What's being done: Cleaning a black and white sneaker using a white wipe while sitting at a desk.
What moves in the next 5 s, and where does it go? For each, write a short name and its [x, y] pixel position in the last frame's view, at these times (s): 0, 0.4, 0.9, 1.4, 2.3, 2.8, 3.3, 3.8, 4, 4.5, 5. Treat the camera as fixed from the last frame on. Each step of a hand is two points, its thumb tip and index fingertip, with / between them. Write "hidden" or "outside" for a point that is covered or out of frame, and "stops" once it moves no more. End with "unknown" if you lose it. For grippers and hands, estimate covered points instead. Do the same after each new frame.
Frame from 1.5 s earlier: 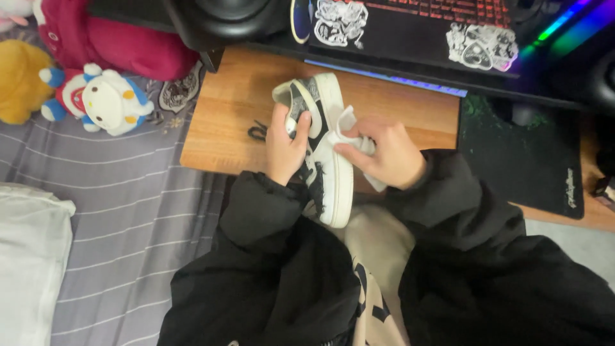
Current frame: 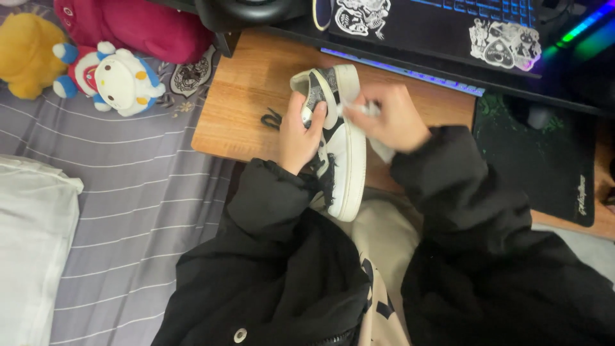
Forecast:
white wipe: [365, 115] [367, 150] [370, 144] [364, 113] [358, 175] [348, 193] [351, 186] [366, 150] [351, 202] [349, 190] [382, 103]
right hand: [347, 114]/[358, 114] [349, 148]/[362, 150] [350, 143]/[358, 145] [345, 107]/[356, 109] [346, 196]/[354, 200] [338, 214]/[349, 218] [346, 196]/[356, 202] [351, 166]/[356, 165] [345, 211]/[348, 215] [344, 202]/[345, 202] [370, 97]/[377, 93]

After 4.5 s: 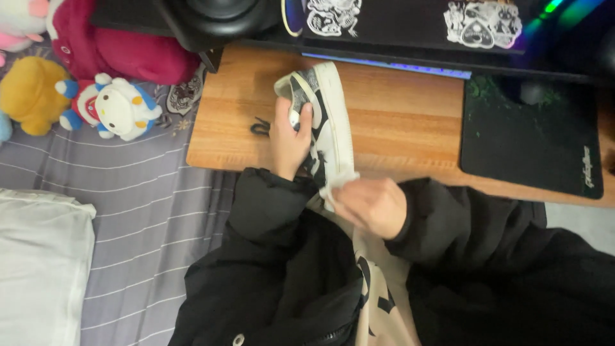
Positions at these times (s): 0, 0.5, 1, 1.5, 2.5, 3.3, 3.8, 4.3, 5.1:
black and white sneaker: [324, 135] [327, 138] [342, 136] [351, 132] [346, 131] [352, 138] [348, 137] stops
white wipe: [336, 187] [364, 98] [474, 123] [473, 134] [382, 118] [405, 118] [385, 127] [391, 146] [382, 135]
left hand: [310, 100]/[298, 105] [307, 101]/[295, 108] [329, 145]/[305, 112] [349, 148]/[337, 129] [346, 149]/[341, 127] [348, 149]/[340, 130] [346, 150]/[339, 130] stops
right hand: [333, 200]/[335, 200] [351, 94]/[358, 90] [495, 95]/[487, 108] [464, 110]/[481, 108] [380, 125]/[379, 123] [404, 113]/[405, 109] [383, 126]/[382, 127] [387, 137]/[379, 117] [379, 140]/[378, 129]

